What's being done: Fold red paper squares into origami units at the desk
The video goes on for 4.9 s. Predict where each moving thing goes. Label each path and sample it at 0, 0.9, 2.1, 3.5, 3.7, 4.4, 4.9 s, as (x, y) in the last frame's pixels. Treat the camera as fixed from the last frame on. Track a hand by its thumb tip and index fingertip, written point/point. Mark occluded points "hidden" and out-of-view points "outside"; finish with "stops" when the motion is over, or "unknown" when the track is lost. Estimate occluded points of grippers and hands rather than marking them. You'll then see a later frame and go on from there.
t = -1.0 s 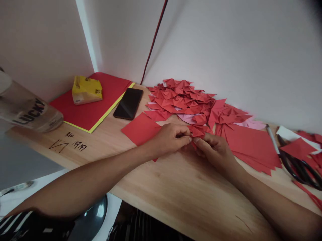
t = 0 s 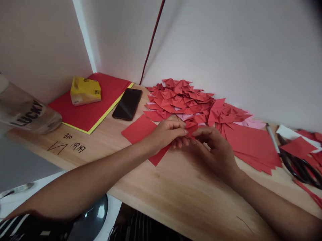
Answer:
left hand: (187, 133)/(186, 138) (189, 141)/(190, 150) (187, 140)/(187, 150) stops
right hand: (192, 141)/(193, 138) (195, 135)/(199, 139) (193, 135)/(197, 138) (191, 136)/(195, 144) (191, 136)/(196, 145) stops

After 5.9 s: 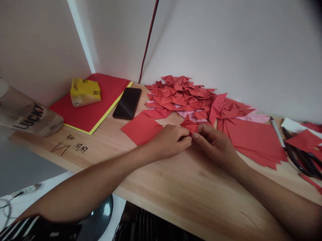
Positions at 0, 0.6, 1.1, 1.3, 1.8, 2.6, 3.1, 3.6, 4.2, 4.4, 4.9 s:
left hand: (188, 140)/(184, 148) (188, 140)/(181, 147) (188, 139)/(181, 147) (188, 139)/(181, 147) (188, 140)/(183, 148) (189, 140)/(182, 147) (189, 139)/(181, 145) (187, 140)/(180, 147) (188, 139)/(181, 146) (188, 140)/(181, 147) (189, 136)/(180, 142)
right hand: (192, 134)/(199, 142) (190, 134)/(198, 142) (192, 134)/(199, 142) (192, 134)/(199, 142) (193, 136)/(195, 144) (194, 139)/(198, 149) stops

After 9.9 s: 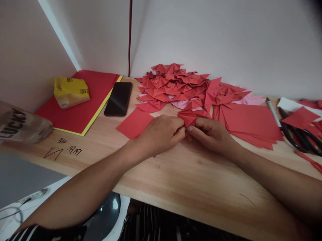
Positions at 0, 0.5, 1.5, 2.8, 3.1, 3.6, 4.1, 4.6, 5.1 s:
left hand: (181, 129)/(176, 135) (182, 129)/(177, 135) (183, 128)/(177, 134) (183, 130)/(180, 140) (183, 131)/(182, 140) (184, 129)/(182, 137) (183, 127)/(183, 136) (180, 125)/(179, 134) (179, 123)/(177, 133)
right hand: (187, 128)/(192, 139) (187, 128)/(191, 138) (187, 129)/(191, 138) (190, 129)/(193, 139) (189, 128)/(193, 138) (190, 126)/(192, 137) (190, 123)/(194, 133) (194, 117)/(197, 128) (191, 120)/(190, 121)

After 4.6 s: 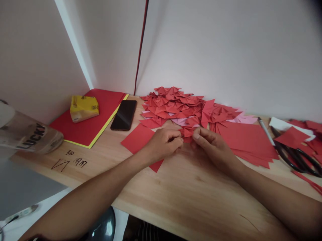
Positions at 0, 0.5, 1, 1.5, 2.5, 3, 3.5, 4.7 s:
left hand: (180, 141)/(178, 150) (179, 139)/(177, 149) (179, 142)/(178, 151) (183, 142)/(176, 147) (179, 138)/(180, 144) (179, 138)/(180, 144) (178, 136)/(178, 143) (179, 141)/(172, 148)
right hand: (191, 134)/(196, 145) (189, 137)/(189, 138) (188, 140)/(190, 140) (188, 140)/(191, 143) (191, 139)/(190, 136) (192, 138)/(189, 135) (192, 138)/(188, 132) (189, 142)/(184, 138)

